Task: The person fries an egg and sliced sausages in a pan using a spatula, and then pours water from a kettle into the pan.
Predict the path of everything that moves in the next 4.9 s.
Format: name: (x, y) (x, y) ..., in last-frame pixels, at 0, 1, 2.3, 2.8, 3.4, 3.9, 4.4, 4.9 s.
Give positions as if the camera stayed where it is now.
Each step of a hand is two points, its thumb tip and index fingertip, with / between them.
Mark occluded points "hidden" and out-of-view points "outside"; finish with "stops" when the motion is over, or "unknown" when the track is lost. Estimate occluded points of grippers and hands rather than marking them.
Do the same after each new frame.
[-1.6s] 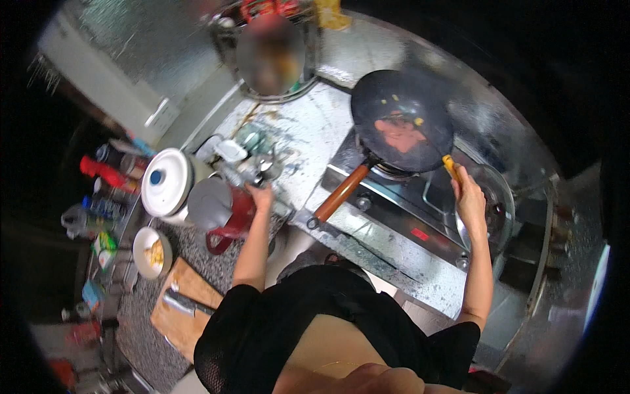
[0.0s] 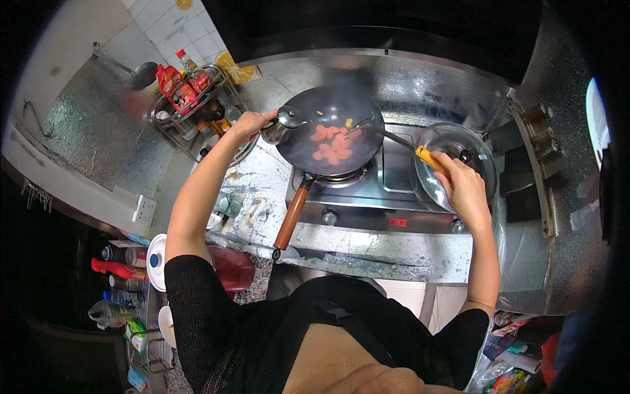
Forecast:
small steel oil pot: (287, 118) (236, 191) (256, 216) stops
metal spatula with yellow handle: (406, 144) (357, 143) (395, 140) (398, 139) (359, 120) (379, 136) (363, 144) (371, 98)
black wok with wooden handle: (330, 131) (330, 131) (330, 131) (330, 131) (317, 136) (317, 135) (319, 134) (324, 133)
left hand: (278, 109)/(264, 128) (226, 205)/(237, 213) (353, 215)/(348, 212) (350, 214)/(345, 211) (292, 227)/(305, 220) (315, 241)/(309, 231) (310, 238)/(306, 229) (311, 238)/(306, 229)
right hand: (440, 173)/(438, 156) (390, 161)/(385, 147) (439, 144)/(428, 130) (440, 142)/(428, 128) (390, 130)/(385, 116) (414, 140)/(408, 126) (405, 151)/(397, 135) (398, 101)/(402, 98)

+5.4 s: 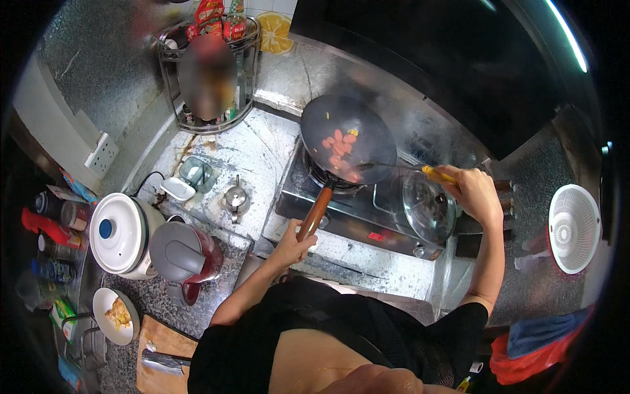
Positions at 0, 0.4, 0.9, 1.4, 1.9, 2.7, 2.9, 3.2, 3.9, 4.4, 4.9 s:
metal spatula with yellow handle: (406, 167) (380, 130) (403, 165) (400, 163) (392, 135) (391, 163) (410, 174) (387, 143) (391, 137) (386, 178) (382, 134)
right hand: (440, 177)/(436, 165) (399, 149)/(401, 142) (435, 181)/(434, 168) (433, 181)/(433, 169) (415, 157)/(414, 147) (420, 181)/(420, 169) (439, 190)/(437, 177) (408, 161)/(409, 154) (414, 156)/(414, 146) (421, 227)/(401, 213) (385, 145)/(394, 138)

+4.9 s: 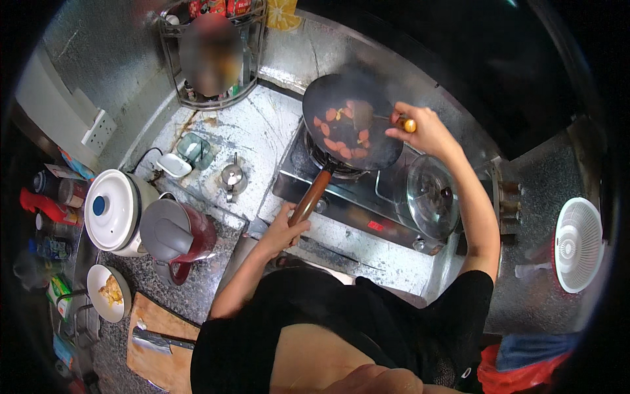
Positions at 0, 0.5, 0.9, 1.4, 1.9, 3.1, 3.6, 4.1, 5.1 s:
metal spatula with yellow handle: (389, 118) (423, 143) (425, 137) (415, 139) (425, 139) (373, 124) (390, 170) (388, 158) (374, 177)
left hand: (310, 223)/(301, 212) (309, 224)/(302, 210) (308, 224)/(301, 211) (309, 223)/(301, 211) (310, 223)/(302, 212) (307, 221)/(300, 210) (307, 221)/(301, 211) (274, 215)/(288, 215) (185, 265)/(178, 263)
right hand: (391, 131)/(401, 124) (451, 108)/(451, 111) (450, 105)/(451, 109) (447, 106)/(445, 112) (454, 113)/(451, 118) (389, 157)/(387, 149) (415, 212)/(403, 200) (405, 189)/(398, 181) (361, 246)/(351, 234)

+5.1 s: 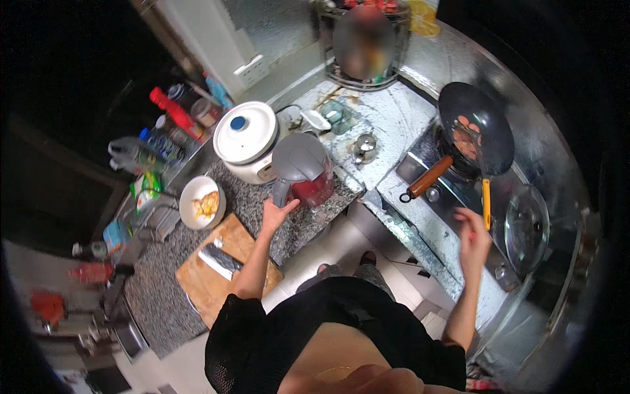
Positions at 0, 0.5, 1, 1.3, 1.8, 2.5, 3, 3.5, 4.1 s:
red electric kettle with grey lid: (303, 171) (303, 167) (339, 149) (389, 126) (414, 124) (416, 124) (415, 122) (414, 119) (418, 116)
left hand: (296, 201)/(289, 199) (288, 189)/(285, 188) (307, 152)/(304, 150) (359, 113)/(355, 113) (407, 97)/(404, 95) (414, 94)/(410, 92) (415, 91)/(412, 88) (418, 86)/(416, 82) (426, 81)/(424, 80)
right hand: (462, 227)/(457, 212) (308, 163)/(307, 158) (373, 122)/(357, 119) (440, 102)/(421, 95) (475, 120)/(455, 104) (473, 120)/(454, 105) (470, 116)/(453, 103) stops

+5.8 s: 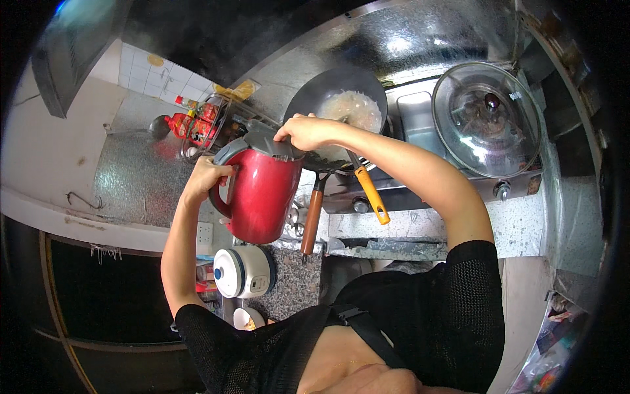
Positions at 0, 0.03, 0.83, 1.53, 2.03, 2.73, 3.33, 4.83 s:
metal spatula with yellow handle: (357, 164) (357, 164) (357, 164) (357, 164) (357, 164) (359, 149) (379, 135) (394, 95)
red electric kettle with grey lid: (263, 187) (263, 187) (265, 186) (263, 190) (253, 248) (267, 285) stops
left hand: (233, 170)/(230, 171) (233, 170)/(230, 171) (236, 169)/(231, 171) (230, 187)/(229, 187) (237, 262)/(236, 263) (271, 302)/(270, 303) (279, 301)/(277, 300) (332, 239)/(331, 232)
right hand: (294, 141)/(276, 144) (294, 141)/(276, 144) (293, 144)/(280, 142) (277, 148)/(263, 147) (229, 235)/(228, 230) (383, 189)/(390, 163) (410, 173)/(421, 160) (437, 118)/(437, 107)

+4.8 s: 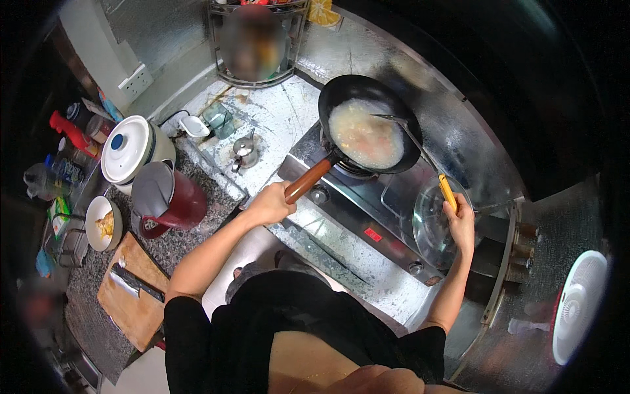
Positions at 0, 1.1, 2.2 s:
metal spatula with yellow handle: (429, 161) (413, 158) hidden
left hand: (292, 207)/(291, 199) (146, 238)/(151, 240) (264, 363)/(273, 359)
right hand: (446, 203)/(449, 197) (428, 194)/(433, 185) (196, 391)/(200, 392)

